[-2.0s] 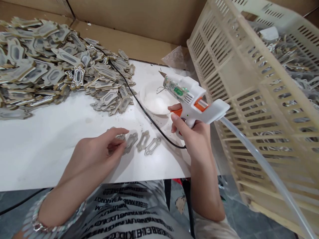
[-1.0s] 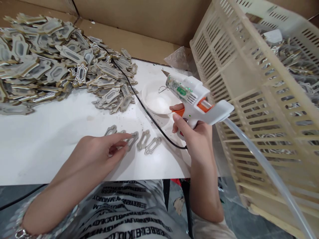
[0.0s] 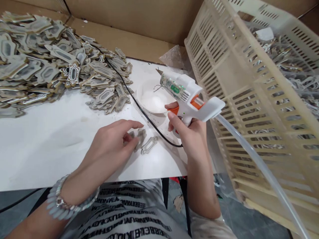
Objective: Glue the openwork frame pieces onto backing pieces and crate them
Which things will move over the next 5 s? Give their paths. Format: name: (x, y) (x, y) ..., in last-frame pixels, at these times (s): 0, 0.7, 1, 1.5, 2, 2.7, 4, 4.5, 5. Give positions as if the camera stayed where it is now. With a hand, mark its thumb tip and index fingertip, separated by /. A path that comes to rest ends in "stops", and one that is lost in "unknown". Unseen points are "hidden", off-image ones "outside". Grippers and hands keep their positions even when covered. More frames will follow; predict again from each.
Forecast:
left hand: (138, 134)/(142, 129) (140, 132)/(146, 118) (143, 132)/(146, 118) (131, 147)/(138, 143) (120, 146)/(113, 153) (118, 147)/(113, 156) (114, 155)/(135, 145) (116, 155)/(133, 147) (117, 154)/(128, 152)

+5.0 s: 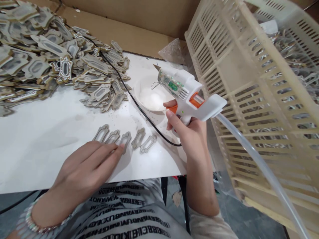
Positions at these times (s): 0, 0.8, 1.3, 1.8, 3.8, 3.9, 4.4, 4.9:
white hot glue gun: (188, 96) (187, 96) (187, 97) (195, 96) (193, 95) stops
left hand: (114, 155)/(125, 152) (115, 157)/(125, 148) (117, 153)/(121, 146) (75, 136)/(87, 129) unknown

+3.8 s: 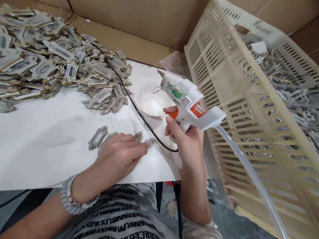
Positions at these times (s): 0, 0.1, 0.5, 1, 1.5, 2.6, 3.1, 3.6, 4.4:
white hot glue gun: (189, 104) (189, 104) (189, 104) (188, 104) (185, 102) (161, 127) (159, 129) (159, 130) (162, 126)
grey ornate frame piece: hidden (147, 145) (147, 145) (149, 146) (148, 128) (121, 88) (120, 90) (118, 92) hidden
right hand: (165, 117)/(166, 112) (165, 117)/(166, 112) (165, 116)/(166, 112) (165, 116)/(166, 112) (162, 119)/(164, 112) (146, 130)/(147, 132) (147, 132)/(147, 136) (147, 131)/(148, 136) (146, 130)/(150, 136)

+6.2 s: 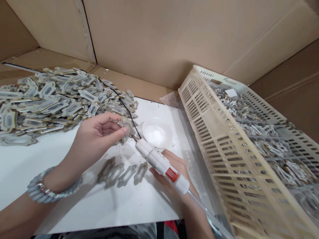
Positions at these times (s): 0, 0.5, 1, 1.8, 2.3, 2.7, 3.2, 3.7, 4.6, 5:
white hot glue gun: (161, 165) (162, 165) (163, 164) (171, 152) (169, 151) (169, 150) (171, 151) (164, 164) (160, 163) (160, 163)
grey ornate frame piece: (127, 127) (127, 127) (125, 126) (114, 131) hidden hidden hidden hidden hidden hidden
grey ornate frame piece: (106, 171) (106, 171) (106, 171) (106, 171) (110, 164) (116, 156) (125, 137) (124, 129) stops
left hand: (129, 130)/(124, 124) (129, 130)/(122, 124) (129, 128)/(120, 122) (120, 136)/(117, 134) (103, 172)/(112, 162) (114, 161)/(116, 156) (128, 139)/(127, 134) (127, 128)/(123, 124) (129, 129)/(126, 127) (129, 129)/(126, 127)
right hand: (154, 166)/(163, 175) (154, 165)/(165, 175) (155, 164)/(167, 175) (160, 154)/(166, 164) (160, 153)/(167, 164) (160, 154)/(168, 164) (160, 156)/(166, 165) (155, 166)/(159, 172) (154, 163)/(160, 172) (154, 163)/(161, 173)

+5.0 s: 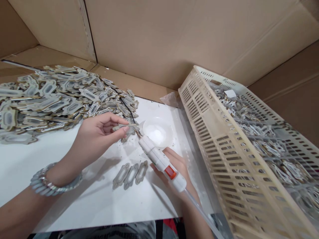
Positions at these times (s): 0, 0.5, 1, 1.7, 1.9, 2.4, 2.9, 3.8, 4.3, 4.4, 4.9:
white hot glue gun: (161, 162) (166, 156) (175, 155) (159, 165) (159, 165) (159, 165) (160, 165) (160, 164) (159, 162) (159, 162) (162, 159)
grey ornate frame piece: (128, 129) (127, 128) (129, 127) (125, 126) (126, 127) (127, 127) (128, 128) (124, 125) (114, 113) (110, 110) (89, 97)
left hand: (130, 128)/(127, 125) (129, 128)/(124, 124) (132, 130)/(124, 121) (127, 127)/(125, 114) (129, 128)/(128, 115) (129, 130)/(131, 117) (129, 130)/(131, 117) (126, 126)/(125, 111) (116, 114)/(105, 100) (112, 111)/(100, 101) (97, 98)/(96, 88)
right hand: (155, 162)/(162, 172) (159, 158)/(164, 167) (162, 155)/(164, 162) (153, 168)/(159, 174) (152, 168)/(157, 173) (154, 168)/(160, 174) (154, 166)/(160, 174) (154, 166)/(161, 173) (154, 165)/(163, 174) (154, 164)/(165, 174) (155, 161)/(165, 172)

